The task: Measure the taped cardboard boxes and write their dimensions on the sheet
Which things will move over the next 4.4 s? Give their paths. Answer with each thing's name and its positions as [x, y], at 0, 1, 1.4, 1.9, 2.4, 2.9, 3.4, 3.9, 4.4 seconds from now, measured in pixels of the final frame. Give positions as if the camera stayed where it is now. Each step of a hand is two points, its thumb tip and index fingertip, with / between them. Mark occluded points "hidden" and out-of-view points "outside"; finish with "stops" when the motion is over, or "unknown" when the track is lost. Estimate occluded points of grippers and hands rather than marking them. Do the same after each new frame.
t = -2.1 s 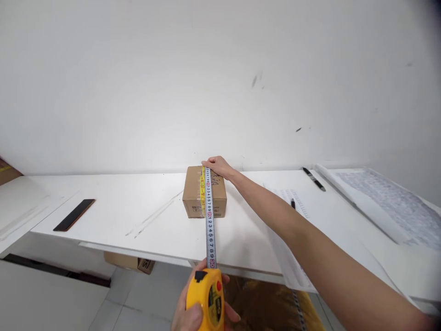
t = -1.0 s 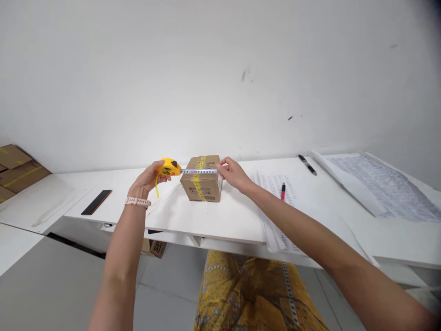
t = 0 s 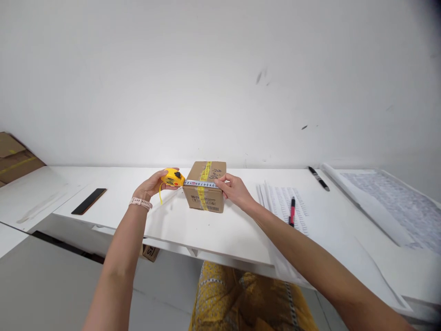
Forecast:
yellow tape measure: [173, 178] [181, 251] [164, 241] [203, 190] [204, 194] [211, 199] [203, 200] [201, 205] [206, 282]
small cardboard box with yellow tape: [205, 187] [205, 187] [203, 184] [205, 172] [206, 171] [206, 169] [207, 169] [207, 170] [208, 174]
left hand: [170, 171]/[180, 170] [179, 263]/[196, 230] [159, 242]/[170, 219] [204, 187]/[207, 182] [202, 191]/[208, 186] [216, 202]/[213, 187] [203, 199]/[206, 190] [196, 202]/[203, 196] [200, 292]/[207, 252]
right hand: [214, 181]/[220, 187] [216, 187]/[221, 191] [206, 192]/[202, 175] [210, 156]/[206, 155] [208, 149]/[212, 158] [204, 150]/[213, 156] [205, 149]/[214, 156] [205, 149]/[213, 157] [234, 176]/[220, 177]

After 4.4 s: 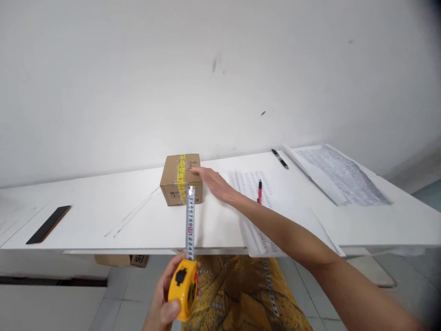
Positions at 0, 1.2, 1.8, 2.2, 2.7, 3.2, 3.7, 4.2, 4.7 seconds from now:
yellow tape measure: [183, 289] [246, 174] [239, 177] stops
red and black pen: [260, 192] [259, 196] [298, 171] [297, 182] stops
left hand: [176, 303]/[185, 256] [251, 179]/[249, 161] [277, 222]/[273, 194] [277, 223]/[276, 199] stops
right hand: [200, 174]/[189, 177] [265, 185]/[264, 188] [283, 176]/[285, 178] [277, 182]/[284, 186] [277, 183]/[286, 189] stops

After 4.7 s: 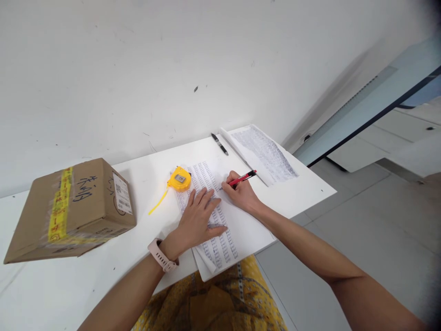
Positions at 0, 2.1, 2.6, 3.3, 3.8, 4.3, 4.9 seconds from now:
yellow tape measure: [181, 179] [181, 179] [181, 179] [181, 179] [174, 203] outside outside
red and black pen: [238, 180] [220, 208] stops
right hand: [222, 183]/[230, 188] outside outside [166, 212]/[167, 188] [160, 233]/[152, 194] outside outside

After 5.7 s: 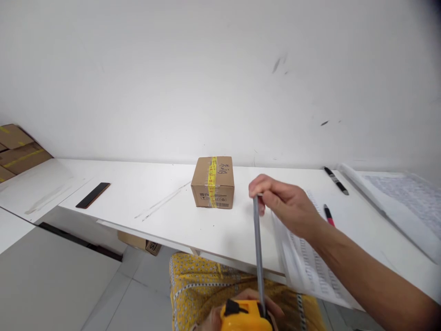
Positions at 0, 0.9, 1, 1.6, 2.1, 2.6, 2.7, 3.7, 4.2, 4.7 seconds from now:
yellow tape measure: [245, 318] [211, 196] [209, 197] [208, 227] [168, 210] [165, 175] [167, 174] [176, 175] stops
right hand: [256, 199]/[246, 204] [212, 151]/[209, 150] [213, 153]/[210, 153] [212, 157]/[211, 160] [225, 151]/[228, 155] [227, 182]/[230, 181] [223, 181]/[227, 178] [223, 182]/[230, 185] [222, 181]/[228, 180] [221, 181]/[226, 182]

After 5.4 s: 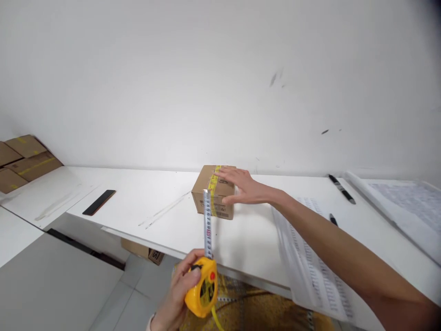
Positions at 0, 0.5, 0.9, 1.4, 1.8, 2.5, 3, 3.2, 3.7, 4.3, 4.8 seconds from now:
yellow tape measure: [202, 287] [213, 213] [215, 213] [214, 213] [215, 211] [213, 212] [207, 264] [230, 267] [314, 214] [295, 211] [294, 210]
small cardboard box with yellow tape: [214, 191] [215, 180] [215, 178] [216, 178] [217, 175] [218, 176] [214, 183] [214, 179] stops
red and black pen: [333, 221] [333, 221] [333, 221] [333, 221] [333, 221] [333, 221] [333, 221] [333, 221] [378, 233] [387, 215] [386, 219]
left hand: [201, 272]/[211, 258] [216, 201]/[216, 203] [217, 200]/[219, 203] [216, 200]/[218, 201] [217, 204]/[218, 199] [213, 204]/[216, 200] [198, 251]/[209, 238] [227, 256]/[230, 240] [333, 203]/[325, 207] [305, 202]/[302, 204] [307, 202]/[302, 202]
right hand: [221, 204]/[212, 178] [223, 171]/[218, 161] [224, 169]/[217, 154] [224, 169]/[213, 158] [225, 167]/[216, 156] [225, 168]/[216, 157] [225, 196]/[214, 184] [266, 189]/[261, 182] [365, 225]/[350, 220] [364, 205]/[354, 215] [344, 216]/[357, 223]

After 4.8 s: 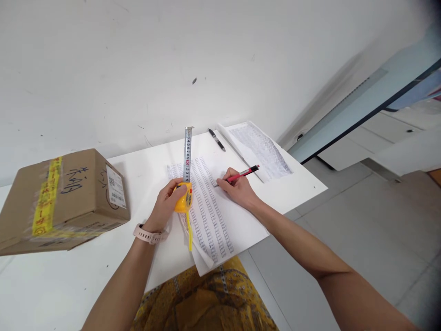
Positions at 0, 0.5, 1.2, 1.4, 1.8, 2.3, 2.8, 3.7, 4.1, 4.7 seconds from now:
yellow tape measure: [183, 198] [183, 197] [183, 197] [182, 198] [183, 197] [183, 198] [183, 198] [182, 197] [182, 199] outside
red and black pen: [237, 177] [237, 178] [235, 179] [236, 179] [235, 178] [236, 178] [237, 177] [236, 177] [209, 197] [209, 197]
left hand: [189, 185]/[188, 183] [188, 184]/[188, 183] [186, 185]/[187, 183] [187, 184]/[187, 183] [187, 184]/[186, 183] [187, 184]/[186, 183] [187, 184]/[187, 184] [186, 184]/[187, 184] [187, 184]/[186, 183] outside/[44, 303]
right hand: [217, 180]/[224, 182] [218, 182]/[227, 187] [218, 185]/[228, 187] [218, 185]/[228, 187] [218, 184]/[228, 187] [218, 183]/[227, 186] [220, 182]/[228, 186] [220, 181]/[229, 185] [226, 176]/[213, 170] [121, 172]/[115, 165]

